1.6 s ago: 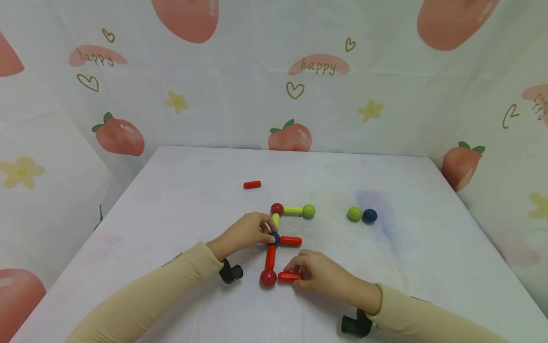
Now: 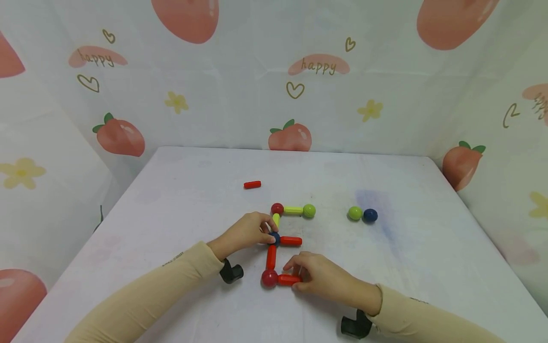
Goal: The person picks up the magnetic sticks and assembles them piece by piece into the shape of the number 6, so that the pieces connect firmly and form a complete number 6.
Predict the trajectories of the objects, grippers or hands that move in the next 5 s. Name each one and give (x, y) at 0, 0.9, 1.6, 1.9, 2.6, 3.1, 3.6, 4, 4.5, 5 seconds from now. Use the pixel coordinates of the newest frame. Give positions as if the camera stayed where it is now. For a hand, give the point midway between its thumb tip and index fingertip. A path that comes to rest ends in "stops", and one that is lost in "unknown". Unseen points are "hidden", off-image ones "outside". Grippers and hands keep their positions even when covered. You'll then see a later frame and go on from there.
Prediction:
dark blue magnetic ball: (370, 216) (370, 216) (369, 215) (370, 215) (374, 205) (361, 206) (343, 216) (330, 226) (315, 238) (311, 242)
right hand: (287, 284) (345, 205) (365, 210) (364, 214) (367, 205) (353, 205) (336, 215) (322, 226) (308, 240) (304, 245)

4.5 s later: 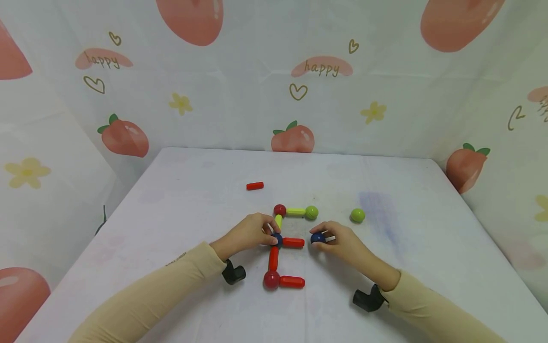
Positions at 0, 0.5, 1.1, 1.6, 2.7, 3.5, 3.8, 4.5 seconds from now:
left hand: (275, 241) (276, 241) (276, 240) (275, 240) (275, 241) (275, 241) (272, 226) (244, 188)

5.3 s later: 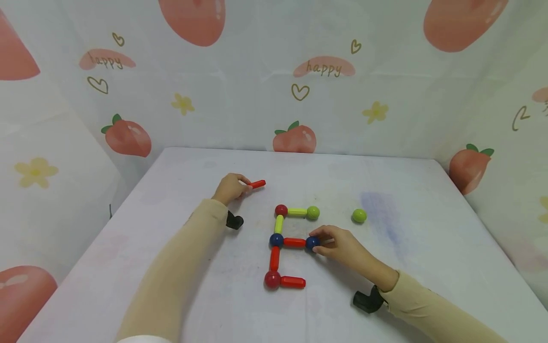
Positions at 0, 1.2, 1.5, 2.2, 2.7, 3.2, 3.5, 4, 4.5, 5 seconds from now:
red magnetic stick: (257, 184) (304, 268) (304, 268) (303, 269) (303, 269) (303, 269) (303, 269) (303, 269) (303, 268) (316, 267)
left hand: (248, 188) (293, 268) (293, 270) (288, 237) (276, 240) stops
right hand: (310, 246) (310, 246) (309, 247) (310, 247) (310, 247) (310, 246) (308, 237) (298, 270) (299, 272) (312, 268)

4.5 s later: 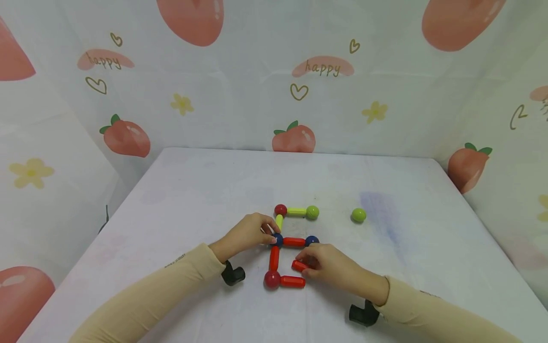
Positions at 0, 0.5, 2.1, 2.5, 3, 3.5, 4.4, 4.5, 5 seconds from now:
red magnetic stick: (302, 268) (316, 266) (313, 263) stops
right hand: (299, 272) (312, 267) (313, 264) (313, 264) (319, 259) (347, 206) (356, 213) stops

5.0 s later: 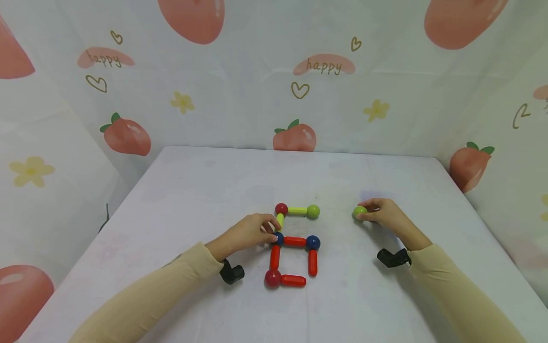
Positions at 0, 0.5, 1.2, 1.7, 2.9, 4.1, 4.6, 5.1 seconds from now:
green magnetic ball: (360, 212) (360, 212) (360, 213) (356, 210) (316, 284) stops
left hand: (276, 236) (281, 256) (281, 286) stops
right hand: (358, 214) (357, 213) (357, 213) (352, 210) (312, 290) (312, 291) (313, 283) (314, 268)

